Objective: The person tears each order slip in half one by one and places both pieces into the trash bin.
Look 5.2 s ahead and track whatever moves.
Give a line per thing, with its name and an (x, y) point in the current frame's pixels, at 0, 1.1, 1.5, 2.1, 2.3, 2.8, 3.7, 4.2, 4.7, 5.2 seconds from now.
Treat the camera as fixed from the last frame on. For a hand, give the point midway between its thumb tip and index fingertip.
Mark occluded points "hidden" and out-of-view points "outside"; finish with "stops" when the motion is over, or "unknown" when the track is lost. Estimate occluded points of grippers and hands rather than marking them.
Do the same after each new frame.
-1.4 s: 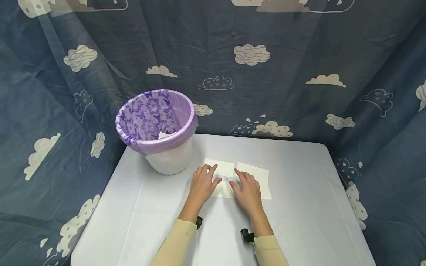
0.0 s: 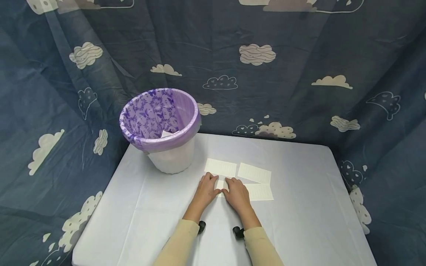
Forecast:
white paper order slip: (222, 188) (223, 188) (223, 187) (223, 189) (224, 190) (228, 188) (232, 185) (232, 183) (232, 179) (231, 177)
left hand: (225, 182) (226, 185) (227, 186) (228, 185) (229, 182) (233, 180) (238, 177) (237, 174) (231, 170) (225, 168)
right hand: (230, 184) (230, 187) (231, 184) (232, 184) (233, 184) (236, 181) (240, 178) (243, 176) (246, 176) (248, 178)

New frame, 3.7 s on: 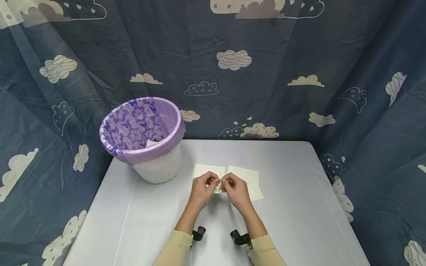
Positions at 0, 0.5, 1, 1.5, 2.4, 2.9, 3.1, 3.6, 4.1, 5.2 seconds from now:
white paper order slip: (219, 188) (219, 185) (218, 182) (217, 180) (206, 178) (210, 176) (209, 173) (196, 148) (155, 132) hidden
left hand: (225, 179) (224, 177) (218, 173) (212, 172) (205, 171) (208, 170) (207, 167) (194, 147) (154, 131) (156, 132)
right hand: (227, 180) (231, 178) (233, 178) (236, 180) (245, 178) (242, 173) (240, 167) (225, 147) (189, 130) (168, 130)

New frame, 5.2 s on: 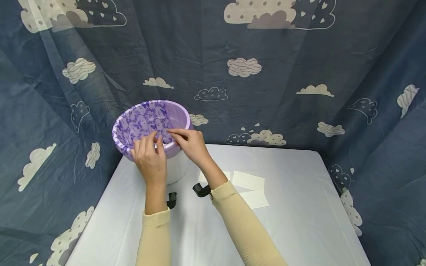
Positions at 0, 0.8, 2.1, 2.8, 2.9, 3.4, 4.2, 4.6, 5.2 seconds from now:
white paper order slip: (214, 177) (214, 177) (214, 177) (217, 169) (217, 169) (215, 168) (215, 176) (215, 177) (217, 180)
left hand: (166, 134) (204, 151) (219, 169) (220, 172) stops
right hand: (177, 132) (213, 142) (226, 169) (225, 170) stops

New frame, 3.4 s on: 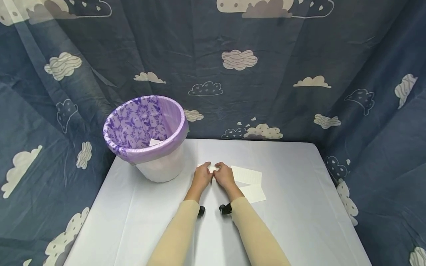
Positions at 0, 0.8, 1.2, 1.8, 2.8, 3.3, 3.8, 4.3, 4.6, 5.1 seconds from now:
white paper order slip: (212, 170) (213, 176) (213, 176) (214, 178) (224, 175) (227, 176) (227, 177) (228, 178) (230, 178) (230, 174)
left hand: (217, 168) (218, 169) (218, 168) (219, 170) (230, 169) stops
right hand: (221, 168) (220, 168) (220, 169) (221, 169) (232, 168) (234, 169) (235, 168) (236, 167) (237, 168) (240, 167)

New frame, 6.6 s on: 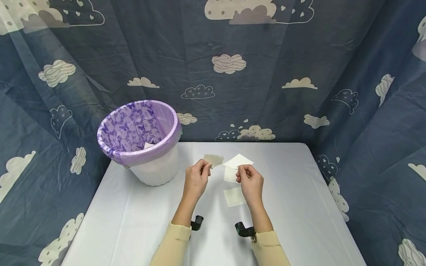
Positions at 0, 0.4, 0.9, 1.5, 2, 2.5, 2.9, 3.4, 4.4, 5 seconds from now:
white paper order slip: (213, 160) (203, 158) (206, 156) (205, 148) (170, 129) (138, 129) (136, 133) hidden hidden hidden
left hand: (217, 166) (215, 164) (216, 164) (212, 155) (180, 139) (155, 132) (155, 134) (158, 133) (188, 142) (217, 161)
right hand: (245, 167) (250, 167) (247, 164) (236, 155) (211, 136) (179, 129) (168, 133) (166, 133) (209, 142) (239, 161)

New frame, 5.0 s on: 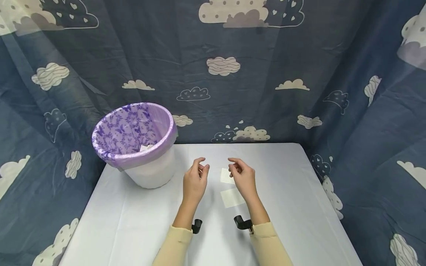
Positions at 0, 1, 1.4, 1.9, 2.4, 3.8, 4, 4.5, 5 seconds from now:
left hand: (213, 161) (235, 182) (241, 188) (240, 194) (240, 194) (240, 197) (240, 197) (240, 196) (239, 193)
right hand: (235, 162) (249, 184) (248, 186) (245, 189) stops

